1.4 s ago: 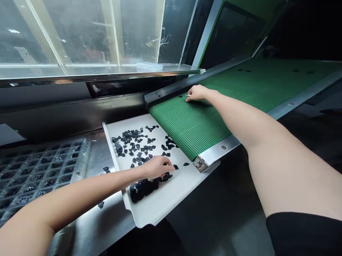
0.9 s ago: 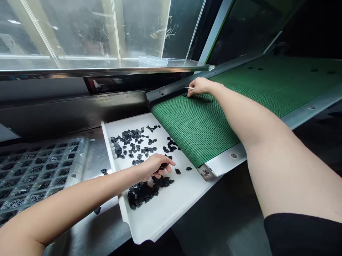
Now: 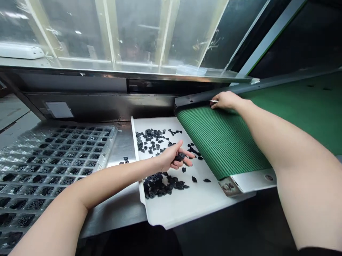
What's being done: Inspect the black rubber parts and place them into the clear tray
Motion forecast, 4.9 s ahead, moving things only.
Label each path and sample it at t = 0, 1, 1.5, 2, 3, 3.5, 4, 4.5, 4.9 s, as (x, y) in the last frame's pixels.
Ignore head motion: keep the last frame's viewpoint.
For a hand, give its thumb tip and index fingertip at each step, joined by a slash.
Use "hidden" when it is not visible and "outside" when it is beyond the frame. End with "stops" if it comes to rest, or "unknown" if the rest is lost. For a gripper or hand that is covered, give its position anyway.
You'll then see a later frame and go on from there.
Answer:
thin metal trimming tool: (214, 102) hidden hidden hidden (202, 180) (184, 168) (174, 167) (177, 175) (171, 172)

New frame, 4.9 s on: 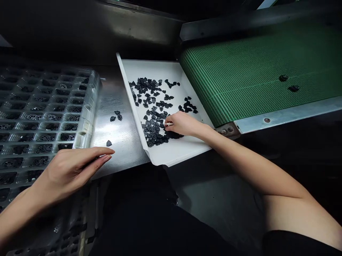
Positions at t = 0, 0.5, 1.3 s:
left hand: (105, 160)/(115, 153) (107, 164)/(115, 158) (108, 166)/(117, 157)
right hand: (167, 128)/(167, 127) (169, 129)/(172, 125) (172, 125)/(176, 121)

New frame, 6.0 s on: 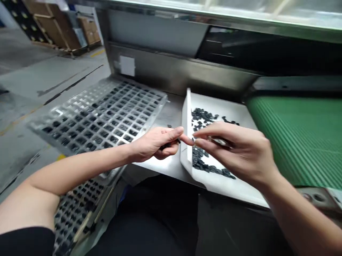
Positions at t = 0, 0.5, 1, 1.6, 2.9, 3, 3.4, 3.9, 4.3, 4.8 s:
thin metal trimming tool: (215, 142) (210, 139) (206, 136) (201, 141) (203, 130) (198, 131) (195, 138) stops
handful of black rubber parts: (166, 146) (186, 135) hidden hidden hidden hidden hidden hidden hidden hidden
small black rubber part: hidden hidden (193, 136) (190, 142) (183, 133) (182, 132) (183, 135) stops
left hand: (186, 127)/(191, 145) (198, 121)/(202, 141) (191, 134)/(189, 142) (192, 139)/(188, 145) (183, 130)/(186, 128) (182, 129)/(184, 127) (183, 132)/(182, 133) stops
right hand: (198, 141)/(198, 139) (194, 137)/(193, 126) (193, 141)/(194, 131) (190, 144)/(195, 139) (205, 130)/(197, 129) (199, 133)/(194, 127) (192, 139)/(188, 127) (192, 140)/(185, 130) stops

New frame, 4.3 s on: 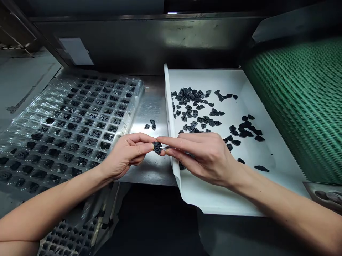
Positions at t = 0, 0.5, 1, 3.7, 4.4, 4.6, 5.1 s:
thin metal trimming tool: (169, 148) (171, 148) (171, 143) outside outside outside outside
small black rubber part: hidden hidden hidden outside outside outside (340, 130)
right hand: (171, 150)/(160, 140) (170, 150)/(160, 139) (171, 146)/(163, 136) outside outside outside unknown

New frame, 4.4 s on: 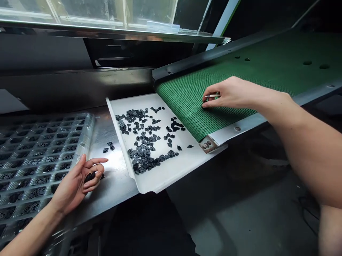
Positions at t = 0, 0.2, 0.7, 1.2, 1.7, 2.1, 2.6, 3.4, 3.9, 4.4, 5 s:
thin metal trimming tool: (213, 96) (211, 100) (192, 114) (158, 138) (106, 170) (114, 150) (113, 155) (114, 159) (106, 156) (107, 160) (105, 163)
handful of black rubber parts: (90, 176) (89, 176) (89, 178) (94, 183) (95, 186) (94, 183) hidden hidden (84, 184) (83, 186) (81, 187)
small black rubber part: (204, 105) (203, 106) (184, 117) (150, 137) (123, 150) (106, 158) (105, 167) (103, 170) (98, 163) (97, 164) (97, 166)
left hand: (91, 154)/(106, 160) (90, 155)/(104, 160) (91, 155)/(106, 162) (97, 155)/(114, 166) (91, 156)/(107, 171) (100, 164)/(110, 164) (101, 165)/(110, 170) (100, 169)/(108, 168) (95, 162)/(103, 164) (93, 162)/(102, 165) (93, 164)/(100, 169)

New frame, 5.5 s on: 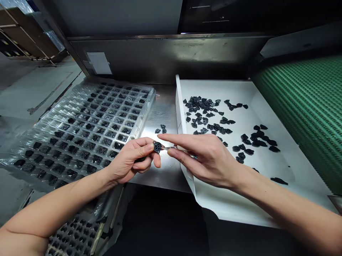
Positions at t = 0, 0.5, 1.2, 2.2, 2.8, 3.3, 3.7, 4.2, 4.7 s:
thin metal trimming tool: (172, 148) (169, 147) (186, 142) (179, 150) (197, 130) (197, 133) (195, 137) (188, 140) (186, 141)
handful of black rubber parts: (139, 161) (141, 160) hidden hidden (163, 144) (160, 152) hidden hidden hidden
small black rubber part: (157, 147) (158, 148) (140, 130) hidden hidden hidden hidden hidden hidden
small black rubber part: hidden hidden hidden hidden (169, 135) (172, 140) (172, 139) (167, 145) (165, 144)
left hand: (154, 143)/(156, 152) (156, 143)/(158, 151) (139, 131)/(146, 131) (41, 121)/(44, 122) (175, 111)/(182, 143) (170, 119)/(188, 137) (170, 148)/(172, 133) (166, 147)/(170, 138) (163, 146)/(168, 139)
right hand: (171, 150)/(161, 137) (172, 149)/(160, 140) (181, 144)/(170, 128) (174, 155)/(163, 141) (180, 136)/(173, 124) (177, 139)/(176, 140) (177, 139)/(178, 141) (170, 144)/(176, 150) (170, 143)/(171, 152)

